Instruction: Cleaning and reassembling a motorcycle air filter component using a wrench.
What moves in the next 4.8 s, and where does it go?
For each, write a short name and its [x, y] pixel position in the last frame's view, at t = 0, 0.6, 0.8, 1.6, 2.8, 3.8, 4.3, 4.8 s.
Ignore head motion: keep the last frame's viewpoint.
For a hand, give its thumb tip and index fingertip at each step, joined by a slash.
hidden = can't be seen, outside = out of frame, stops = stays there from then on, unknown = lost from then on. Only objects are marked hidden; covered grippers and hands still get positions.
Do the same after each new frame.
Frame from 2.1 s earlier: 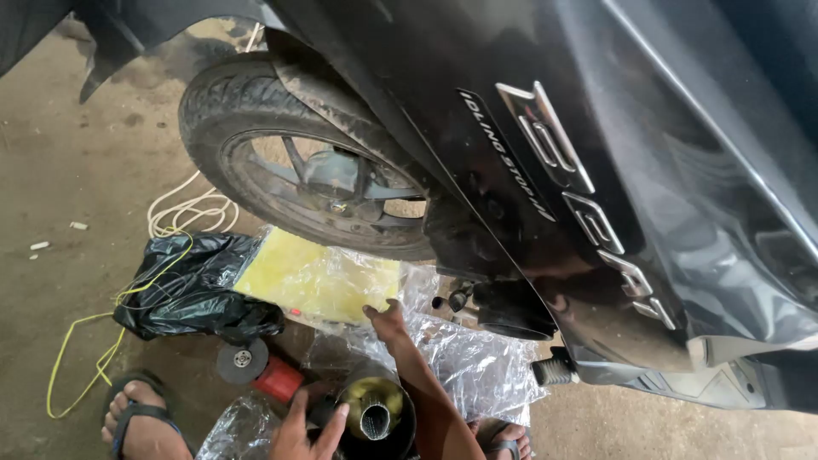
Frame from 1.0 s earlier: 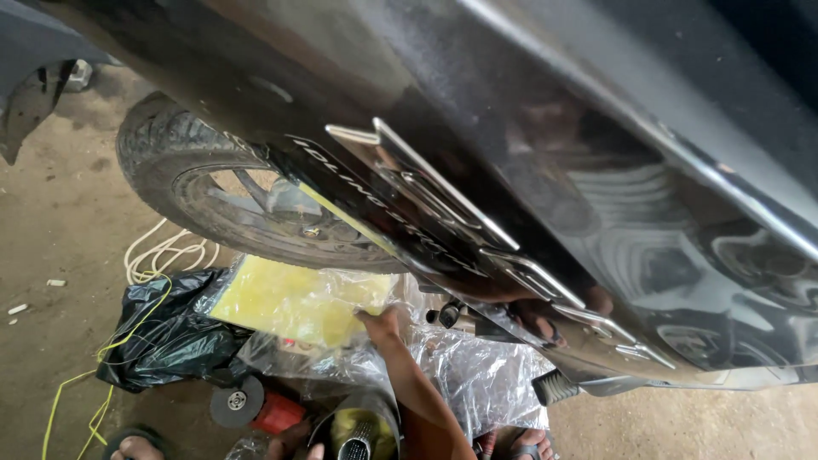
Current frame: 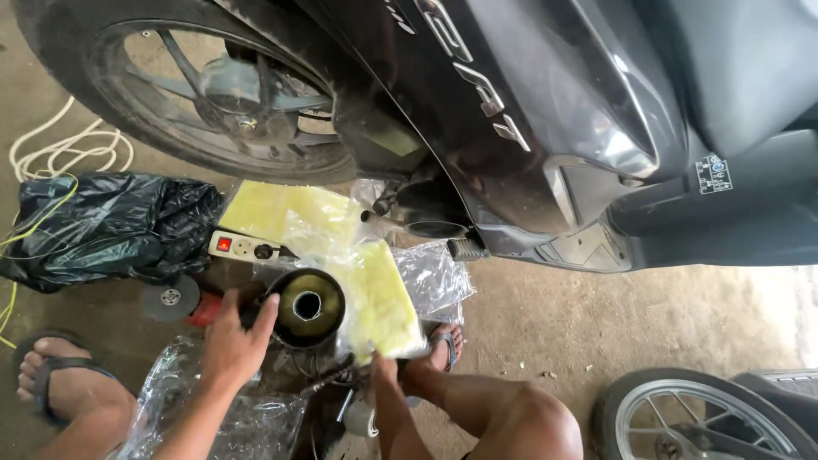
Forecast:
yellow fiber wool sheet: [381, 300] [364, 331] [358, 337] [351, 342] [360, 337] [410, 256] [401, 305] [407, 302]
clear plastic bag: [376, 300] [356, 325] [351, 332] [349, 335] [355, 328] [410, 255] [409, 298] [411, 299]
black cylindrical canister with perforated core: [307, 307] [292, 299] [288, 307] [297, 304] [289, 332] [278, 330] [281, 331] [275, 336]
left hand: [274, 305]/[255, 299] [257, 295]/[241, 291] [253, 305]/[240, 298] [264, 302]/[248, 297] [299, 309]/[293, 282] [275, 304]/[251, 260] [282, 302]/[285, 279] [291, 298]/[287, 295]
right hand: [374, 347]/[380, 353] [389, 303]/[391, 297] [385, 288]/[393, 270] [378, 297]/[380, 291] [386, 321]/[391, 313] [513, 267]/[499, 241] [503, 291]/[489, 273] [497, 286]/[484, 267]

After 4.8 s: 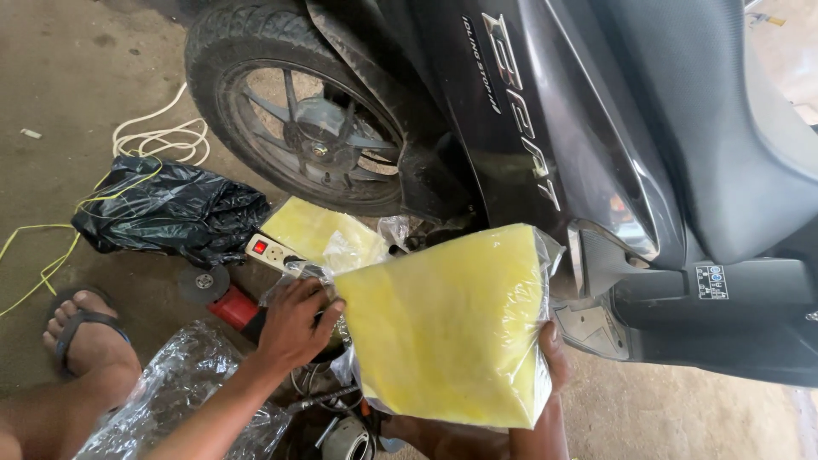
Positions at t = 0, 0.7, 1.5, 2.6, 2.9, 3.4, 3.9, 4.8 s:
yellow fiber wool sheet: [445, 326] [435, 308] [433, 308] [609, 356] [604, 359] [510, 339] [485, 288] [363, 307]
clear plastic bag: [445, 326] [447, 307] [443, 307] [432, 317] [423, 318] [393, 368] [355, 398] [355, 398]
black cylindrical canister with perforated core: [320, 332] [318, 341] [315, 339] [326, 313] [323, 306] [323, 303] [326, 310] [321, 323]
left hand: [343, 301]/[336, 299] [333, 300]/[325, 303] [333, 291]/[331, 295] [324, 284]/[324, 278] [312, 273]/[312, 268] [317, 278]/[320, 268] [324, 288]/[329, 268] [327, 284]/[325, 279]
right hand: [528, 326]/[519, 308] [542, 321]/[536, 303] [531, 316]/[535, 307] [696, 384]/[704, 384] [672, 384]/[684, 380] [603, 379]/[612, 372] [571, 326]/[580, 327] [386, 311]/[392, 302]

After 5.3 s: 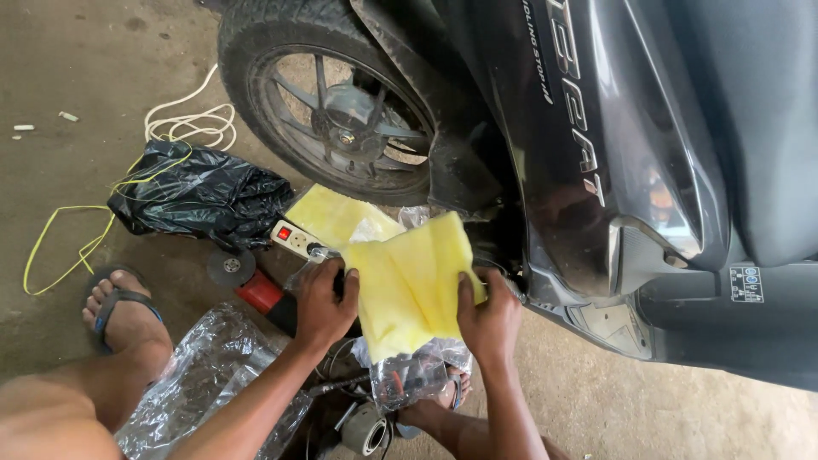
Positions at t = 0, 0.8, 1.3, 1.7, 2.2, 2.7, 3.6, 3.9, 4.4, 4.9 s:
yellow fiber wool sheet: [409, 284] [402, 281] [402, 295] [400, 298] [422, 284] [397, 288] [383, 293] [387, 297] [381, 297] [378, 306]
black cylindrical canister with perforated core: [345, 307] [359, 304] [349, 299] [347, 301] [367, 311] [377, 324] [379, 323] [387, 325] [383, 328] [378, 335]
left hand: [358, 272]/[350, 269] [352, 274]/[365, 268] [368, 292]/[365, 277] [369, 291]/[366, 277] [356, 279]/[375, 272] [365, 289]/[362, 247] [357, 299]/[366, 282] [370, 306]/[365, 297] [369, 319]/[354, 311] [369, 323]/[366, 289]
right hand: [461, 280]/[470, 275] [410, 301]/[419, 276] [427, 296]/[433, 280] [412, 300]/[419, 286] [435, 293]/[437, 272] [424, 311]/[413, 293] [405, 311]/[397, 290] [413, 303]/[403, 280] [400, 303]/[399, 278] [398, 311]/[394, 286]

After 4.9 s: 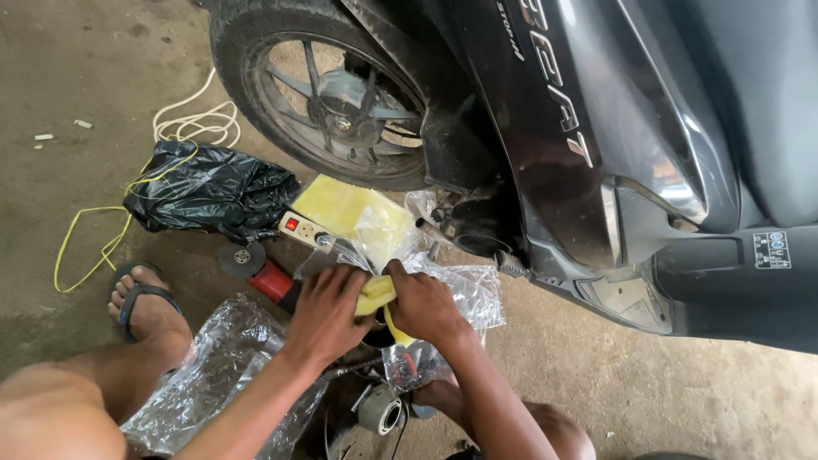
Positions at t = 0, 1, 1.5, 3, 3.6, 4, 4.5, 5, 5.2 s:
yellow fiber wool sheet: [377, 296] [373, 299] [374, 292] [370, 288] [362, 310] [376, 302] [381, 294] [370, 280] [374, 279]
clear plastic bag: [417, 360] [417, 360] [417, 360] [417, 360] [417, 360] [417, 360] [417, 360] [417, 360] [442, 306]
black cylindrical canister with perforated core: [378, 325] [362, 327] [366, 316] [367, 319] [369, 336] [383, 323] [389, 313] [370, 294] [374, 295]
left hand: [369, 314]/[364, 280] [340, 301]/[349, 275] [341, 297]/[352, 268] [343, 284]/[358, 271] [368, 314]/[372, 271] [392, 363]/[351, 288] [389, 351]/[368, 282] [371, 334]/[355, 246] [379, 335]/[353, 267]
right hand: [396, 300]/[393, 276] [387, 312]/[399, 296] [382, 319]/[402, 284] [381, 326]/[388, 298] [388, 336]/[386, 312] [405, 329]/[403, 306] [409, 338]/[403, 301] [447, 281]/[443, 274] [397, 340]/[400, 344]

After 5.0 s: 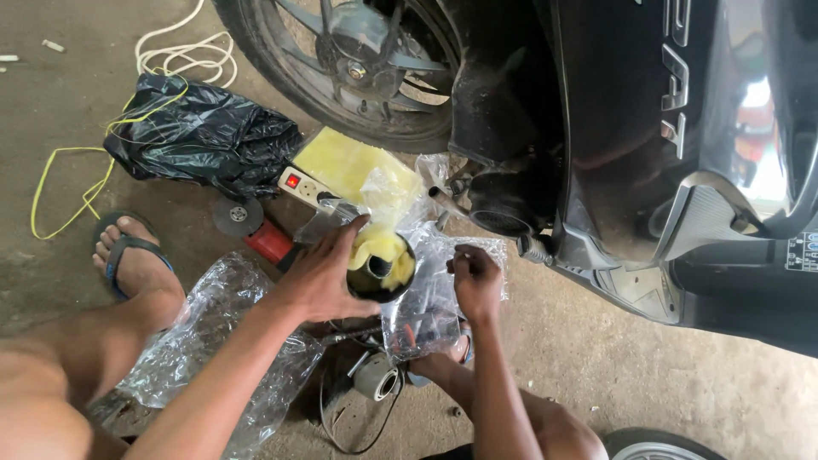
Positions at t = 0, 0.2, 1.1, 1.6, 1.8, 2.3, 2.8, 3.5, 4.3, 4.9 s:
yellow fiber wool sheet: [381, 253] [384, 251] [369, 237] [359, 238] [369, 246] [392, 251] [400, 269] [404, 282] [410, 286] [412, 286]
clear plastic bag: [423, 307] [449, 280] [451, 282] [464, 312] stops
black cylindrical canister with perforated core: [380, 268] [382, 269] [371, 257] [360, 258] [367, 263] [390, 266] [399, 280] [397, 280] [403, 289] [412, 287]
T-handle socket wrench: [351, 335] [351, 335] [351, 335] [430, 311] [468, 342] outside outside hidden hidden hidden
left hand: [380, 312]/[365, 214] [387, 312]/[360, 236] [383, 301]/[341, 231] [371, 302]/[329, 232] [376, 308]/[346, 226] [386, 311]/[366, 235] [393, 328]/[384, 244] [387, 330]/[385, 238] [394, 330]/[393, 246] [401, 334]/[403, 242]
right hand: [459, 258]/[454, 250] [396, 312]/[398, 316] [396, 340]/[399, 327] [440, 304]/[436, 300] [485, 323]/[477, 320] [682, 382]/[666, 364] [614, 357]/[602, 333] [555, 310]/[540, 278] [513, 287]/[503, 250] [568, 342]/[541, 260]

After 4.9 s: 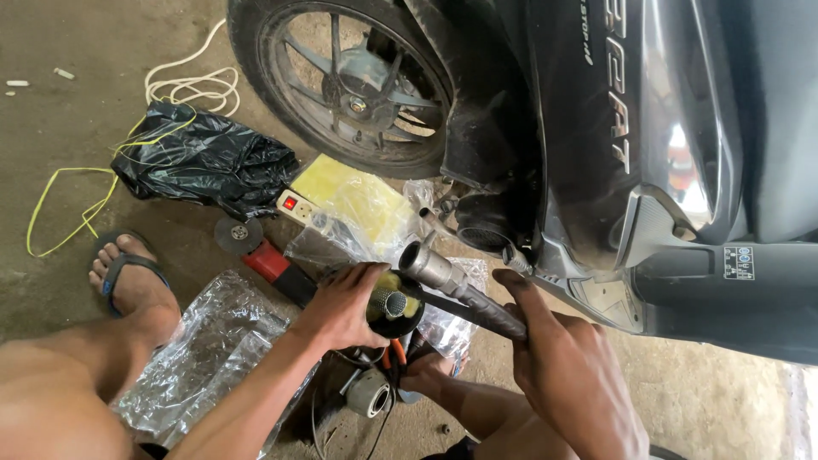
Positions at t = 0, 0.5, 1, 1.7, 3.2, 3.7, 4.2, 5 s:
yellow fiber wool sheet: [395, 303] [395, 298] [385, 292] [382, 297] stops
T-handle socket wrench: [473, 314] [467, 308] [461, 313] [441, 286] [439, 275] [449, 290] [451, 323] [425, 275]
left hand: [385, 349]/[387, 262] [390, 348]/[387, 263] [391, 342]/[388, 263] [388, 345]/[387, 259] [384, 339]/[380, 261] [382, 332]/[376, 257] [387, 337]/[373, 241] [385, 328]/[376, 255]
right hand: [533, 346]/[509, 275] [517, 325]/[488, 280] [497, 317]/[481, 278] [478, 295]/[456, 249] [470, 274]/[449, 242] [487, 295]/[473, 254] [504, 321]/[477, 281] [460, 279]/[437, 229]

